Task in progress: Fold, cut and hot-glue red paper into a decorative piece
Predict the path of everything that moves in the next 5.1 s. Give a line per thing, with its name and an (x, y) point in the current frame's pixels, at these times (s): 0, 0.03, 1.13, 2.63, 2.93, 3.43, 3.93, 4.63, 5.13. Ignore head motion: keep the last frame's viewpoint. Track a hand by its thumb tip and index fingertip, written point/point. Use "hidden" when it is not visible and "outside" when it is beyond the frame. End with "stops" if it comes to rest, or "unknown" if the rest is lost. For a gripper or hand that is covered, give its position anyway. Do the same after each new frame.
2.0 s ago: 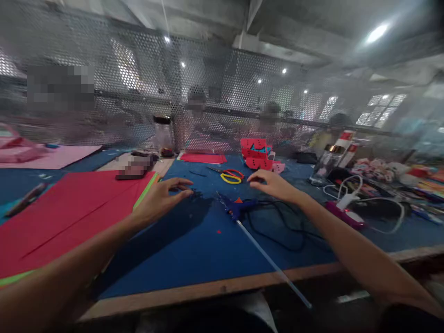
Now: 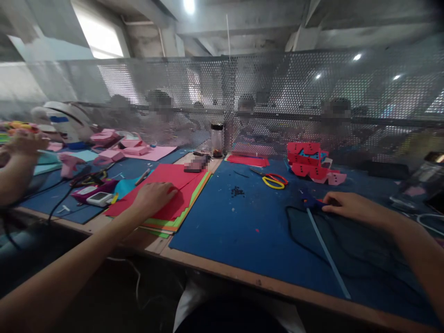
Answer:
red fan-shaped paper piece: hidden hidden (240, 166) (237, 158) (240, 164) (236, 152) (234, 165) (212, 175) (213, 174)
right hand: (323, 206)/(326, 207) (323, 206)/(326, 207) (314, 168)/(307, 159) (266, 163)/(264, 163) (267, 171)/(264, 170) (273, 155)/(271, 156) (266, 162)/(267, 165) (249, 184)/(245, 186) (246, 183)/(242, 184)

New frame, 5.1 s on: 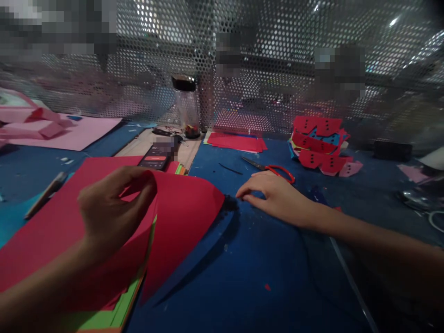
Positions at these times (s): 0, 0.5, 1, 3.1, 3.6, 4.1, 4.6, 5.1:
red fan-shaped paper piece: (182, 215) (182, 218) (176, 215) hidden hidden (274, 212) (265, 199) (240, 246)
blue hot glue gun: (318, 196) (318, 196) (318, 196) (322, 209) (336, 204) (340, 204) stops
right hand: (244, 196)/(236, 199) (242, 196)/(233, 198) (246, 185)/(242, 186) (345, 223)/(342, 211) (356, 213)/(352, 205) (327, 275)/(328, 234) (323, 212)/(315, 207) (301, 272)/(284, 266)

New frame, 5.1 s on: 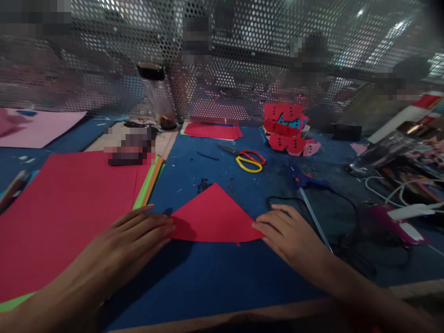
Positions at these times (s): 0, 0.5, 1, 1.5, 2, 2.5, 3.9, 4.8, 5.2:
red fan-shaped paper piece: (214, 217) (212, 220) (211, 216) (213, 206) (215, 204) (211, 208) stops
left hand: (160, 237)/(178, 232) (164, 241)/(172, 236) (168, 240)/(173, 240) (172, 223)/(177, 224) (187, 225)/(192, 224) (187, 228)/(186, 233) (187, 226)/(183, 234) (189, 226)/(183, 232) (188, 227)/(189, 229)
right hand: (265, 231)/(253, 230) (263, 238)/(251, 234) (250, 242)/(246, 236) (251, 226)/(244, 226) (247, 223)/(242, 225) (242, 229)/(239, 227) (239, 224)/(240, 227) (231, 225)/(236, 228) (230, 224)/(236, 227)

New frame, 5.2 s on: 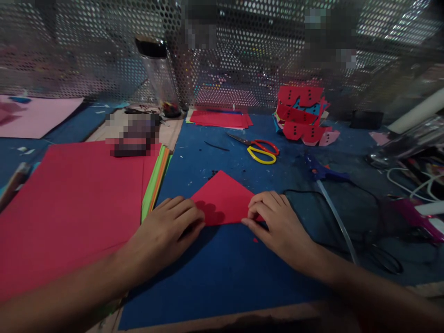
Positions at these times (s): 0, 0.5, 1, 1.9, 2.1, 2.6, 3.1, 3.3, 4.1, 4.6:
left hand: (202, 222)/(203, 224) (215, 222)/(210, 227) (214, 220)/(209, 227) (218, 225)/(219, 227) (215, 226)/(227, 222) (210, 232)/(232, 225) (211, 230)/(230, 225) (211, 230)/(231, 226) (210, 230)/(231, 225) (213, 232)/(231, 226)
right hand: (245, 219)/(252, 222) (245, 219)/(252, 222) (245, 219)/(252, 221) (244, 221)/(251, 222) (244, 221)/(251, 222) (245, 221)/(252, 221) (247, 220)/(252, 221) (249, 220)/(254, 221) (256, 218)/(264, 220) (260, 218)/(268, 220)

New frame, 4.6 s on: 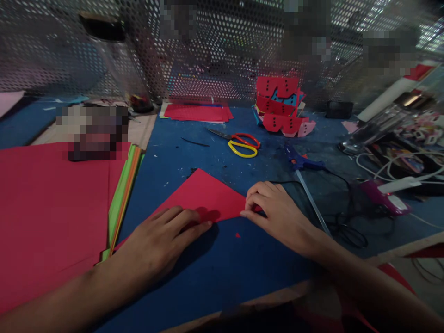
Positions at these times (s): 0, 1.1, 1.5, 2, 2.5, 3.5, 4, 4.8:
left hand: (192, 233)/(213, 224) (190, 233)/(212, 224) (189, 234)/(211, 225) (190, 233)/(211, 225) (190, 232)/(211, 225) (194, 226)/(197, 227) (191, 222)/(189, 228) (172, 226)/(169, 228)
right hand: (243, 212)/(250, 214) (253, 209)/(260, 212) (256, 208)/(265, 211) (259, 207)/(267, 210) (265, 206)/(265, 205) (230, 216)/(238, 217) stops

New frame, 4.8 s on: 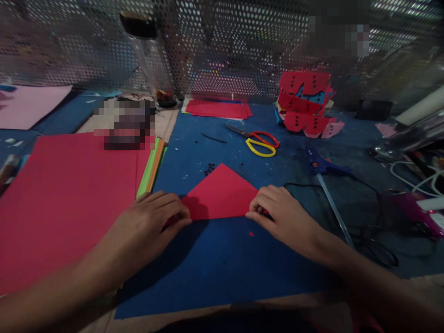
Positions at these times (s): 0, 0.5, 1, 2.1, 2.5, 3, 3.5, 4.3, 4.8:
left hand: (189, 216)/(186, 218) (173, 215)/(170, 219) (158, 212)/(158, 216) (209, 213)/(202, 218) (209, 214)/(208, 216) (200, 223)/(226, 216) (198, 223)/(229, 217) stops
right hand: (247, 213)/(253, 216) (248, 212)/(254, 217) (248, 212)/(254, 217) (242, 212)/(253, 215) (242, 211)/(253, 214) (243, 210)/(253, 214) (240, 212)/(247, 211) (250, 211)/(254, 212) (260, 210)/(259, 212)

